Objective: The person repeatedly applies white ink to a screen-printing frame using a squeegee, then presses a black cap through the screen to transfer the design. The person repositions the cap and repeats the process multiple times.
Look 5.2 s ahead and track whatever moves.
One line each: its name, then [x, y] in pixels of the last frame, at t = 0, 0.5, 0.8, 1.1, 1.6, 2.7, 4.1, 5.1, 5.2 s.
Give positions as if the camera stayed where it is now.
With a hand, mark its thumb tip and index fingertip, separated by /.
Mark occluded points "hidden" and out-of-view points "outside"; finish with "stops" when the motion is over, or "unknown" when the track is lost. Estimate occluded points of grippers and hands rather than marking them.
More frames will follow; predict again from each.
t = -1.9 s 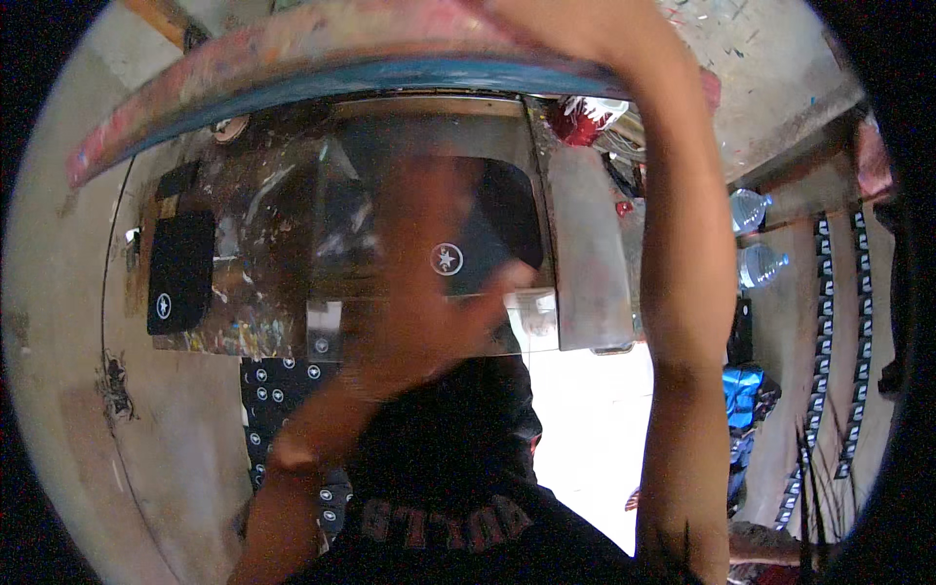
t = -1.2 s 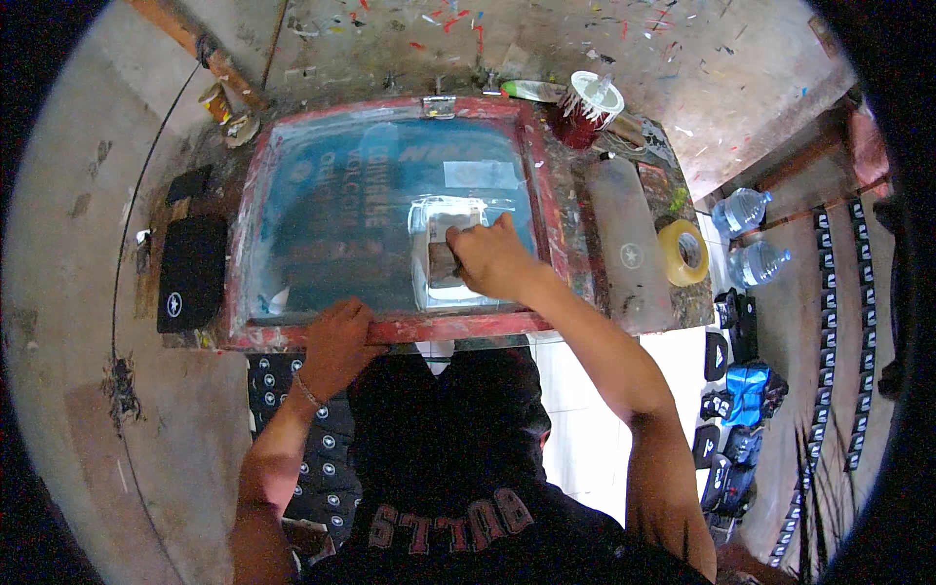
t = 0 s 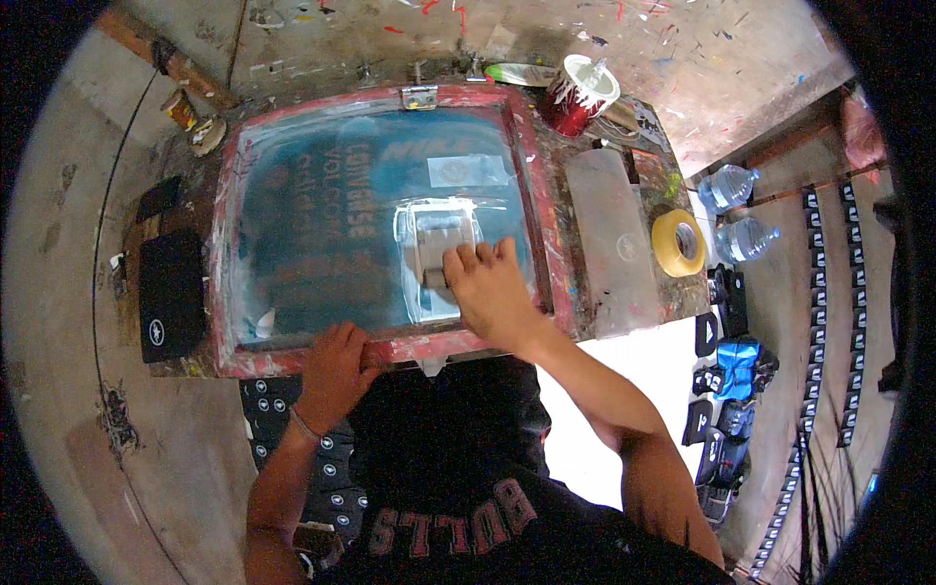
red screen-printing frame with blue mesh: [383, 227] [378, 227] [377, 177] [362, 107] [361, 83] [305, 82] [287, 85] [304, 71] [320, 61]
small wooden squeegee: [448, 276] [457, 308] [460, 147] hidden hidden hidden hidden hidden hidden
translucent plastic sheet with star logo: [611, 238] [611, 238] [565, 241] [517, 244] [458, 253] stops
black cap fabric panel with white star logo: [489, 230] [489, 230] [489, 230] [489, 230] [448, 238] [386, 249] [352, 264] [262, 349] [260, 350]
left hand: [378, 369]/[361, 346] [371, 362]/[344, 330] [296, 265]/[268, 236] [527, 314]/[517, 278] [470, 346]/[456, 304] [419, 319]/[417, 302] [348, 285]/[348, 280] [270, 405]/[275, 397] [318, 388]/[330, 371]
right hand: [467, 282]/[459, 266] [438, 336]/[470, 298] [420, 180]/[491, 131] [413, 15]/[526, 59] outside outside outside outside outside

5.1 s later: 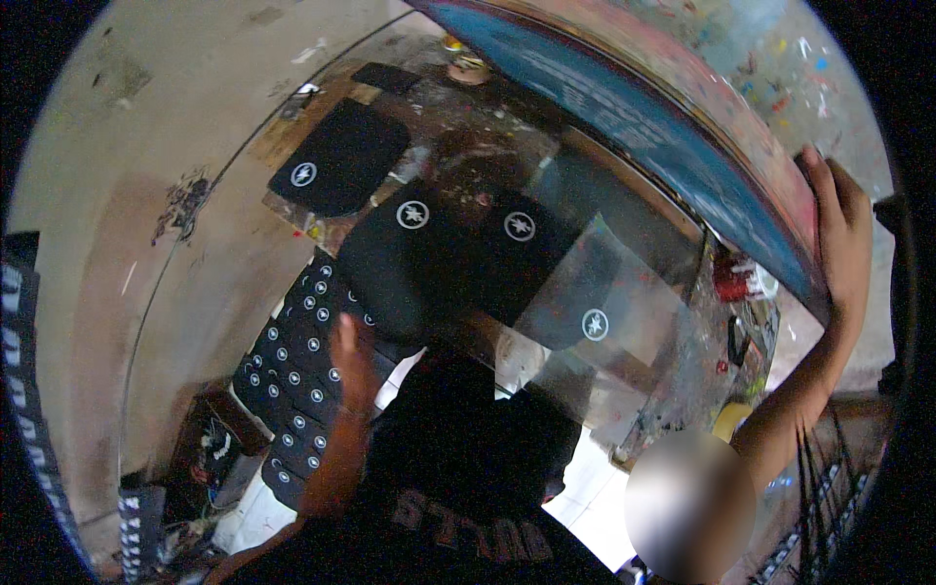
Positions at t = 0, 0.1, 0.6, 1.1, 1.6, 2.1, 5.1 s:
red screen-printing frame with blue mesh: [636, 117] [636, 114] [649, 115] [679, 110] [703, 103] [668, 135] [729, 194]
translucent plastic sheet with star logo: [607, 322] [607, 322] [607, 322] [607, 322] [607, 322] [607, 322] [635, 347]
black cap fabric panel with white star logo: [409, 271] [404, 270] [359, 319] [304, 466] [331, 490] hidden hidden
left hand: [356, 315]/[361, 312] [405, 334]/[421, 329] [403, 363]/[398, 370] [332, 488]/[330, 490] [351, 493]/[350, 500] [440, 301]/[456, 280] [644, 359]/[652, 334]
right hand: [814, 167]/[806, 151] [816, 160]/[810, 151] [829, 156]/[825, 134] [829, 126]/[830, 123] [841, 131]/[829, 116] [800, 130]/[797, 137] [809, 142]/[806, 166]

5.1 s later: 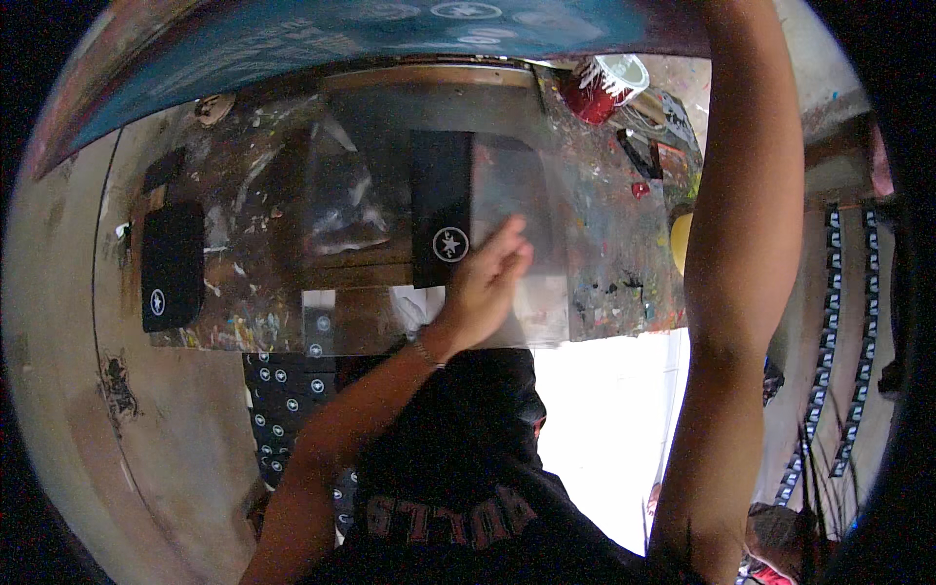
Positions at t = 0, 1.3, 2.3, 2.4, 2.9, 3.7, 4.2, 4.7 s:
red screen-printing frame with blue mesh: [380, 26] [377, 201] [381, 206] [369, 188] [355, 71] [284, 67] [299, 47] outside
small wooden squeegee: hidden [444, 200] [457, 294] [456, 239] hidden hidden hidden hidden
translucent plastic sheet with star logo: [519, 234] [611, 231] [611, 231] [603, 230] [572, 228] [632, 232] stops
black cap fabric panel with white star logo: [465, 209] [465, 209] [465, 209] [465, 209] [465, 209] [377, 269] [305, 313] [339, 485]
left hand: [518, 250]/[517, 215] [369, 346]/[356, 319] [359, 339]/[337, 303] [324, 295]/[297, 253] [580, 297]/[573, 257] [335, 331]/[304, 300] [350, 378]/[351, 379] [373, 513]/[374, 510]
right hand: outside [472, 208]/[461, 193] [451, 308]/[475, 285] [429, 282]/[495, 223] outside/[544, 5] outside outside unknown

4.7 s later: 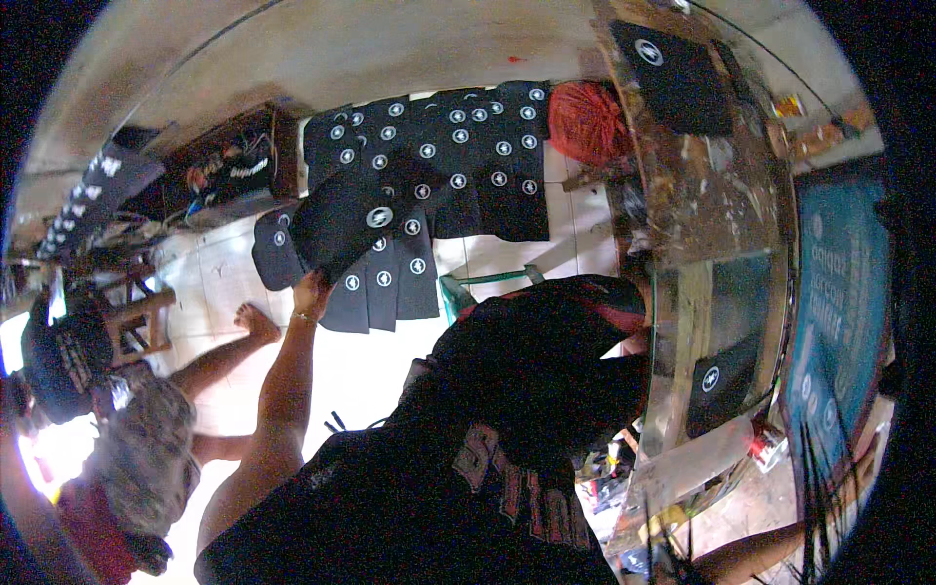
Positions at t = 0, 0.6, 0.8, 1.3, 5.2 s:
red screen-printing frame with blue mesh: [843, 315] [845, 318] [845, 326] [840, 337] hidden
translucent plastic sheet with star logo: [690, 468] [690, 468] [690, 468] [690, 468] [713, 423]
black cap fabric panel with white star logo: [344, 222] [308, 301] [315, 294] hidden hidden
left hand: [321, 272]/[323, 270] [313, 347]/[308, 359] [313, 300]/[312, 312] [651, 270]/[661, 262] [710, 417]/[719, 413]

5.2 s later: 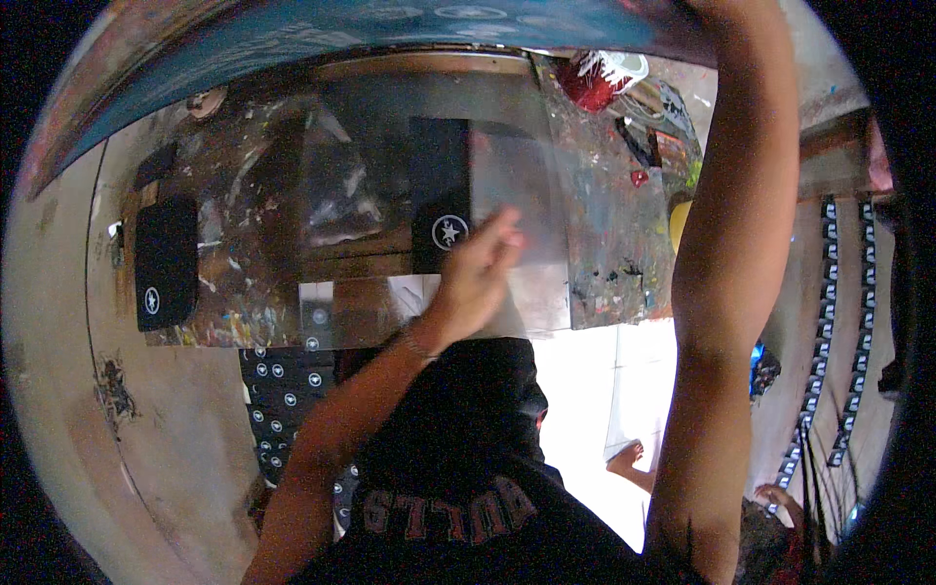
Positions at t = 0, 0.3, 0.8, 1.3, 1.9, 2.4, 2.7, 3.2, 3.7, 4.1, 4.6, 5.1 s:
red screen-printing frame with blue mesh: hidden [388, 128] [376, 191] [375, 192] [378, 194] [378, 188] [379, 190] [379, 193] [386, 195] [378, 198] [356, 108] [325, 36]
small wooden squeegee: hidden [468, 43] [440, 234] [433, 234] [458, 282] [454, 182] [439, 153] [443, 156] [460, 280] [449, 300] [469, 2] hidden
translucent plastic sheet with star logo: [519, 227] [630, 241] stops
black cap fabric panel with white star logo: [461, 197] [461, 197] [461, 197] [461, 197] [461, 197] [461, 197] [461, 197] [461, 197] [461, 197] [461, 197] [461, 197] [390, 250]
left hand: [502, 243]/[507, 210] [310, 223]/[225, 134] [381, 333]/[363, 304] [382, 337]/[366, 308] [389, 337]/[368, 311] [383, 339]/[367, 311] [384, 341]/[367, 313] [385, 339]/[367, 313] [385, 336]/[367, 310] [382, 339]/[354, 309] [478, 274]/[462, 239] [384, 327]/[353, 285]

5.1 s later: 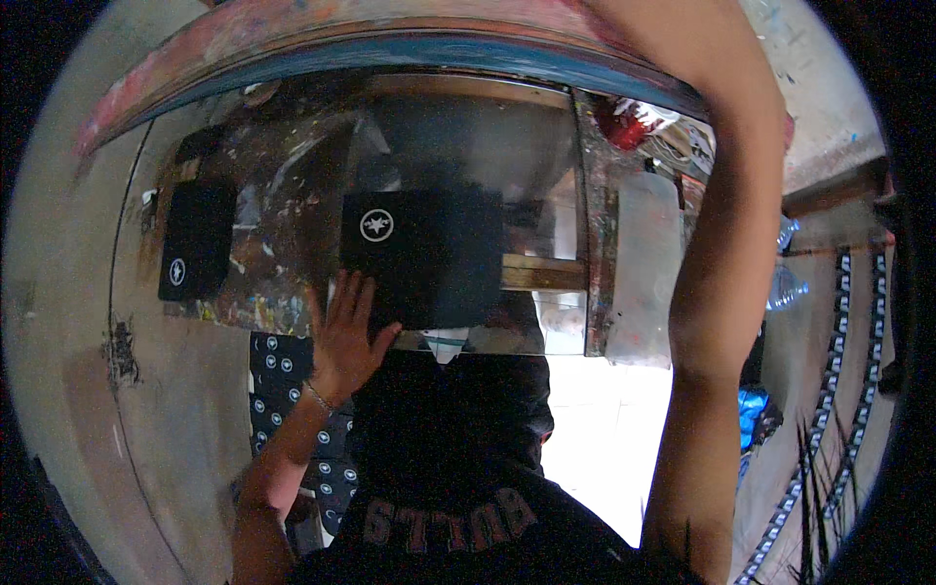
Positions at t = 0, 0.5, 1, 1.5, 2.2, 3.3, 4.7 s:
red screen-printing frame with blue mesh: [417, 47] [384, 47] [421, 25] [445, 12] outside [387, 20] [385, 35]
black cap fabric panel with white star logo: [421, 259] [350, 298] [329, 348] [334, 467] [409, 539] hidden hidden
left hand: [406, 331]/[382, 287] [334, 371]/[310, 366] [328, 410]/[331, 411] [366, 498]/[359, 498] [458, 554]/[459, 555] [236, 252]/[220, 249] [232, 250]/[220, 250]
right hand: outside/[595, 7] outside unknown

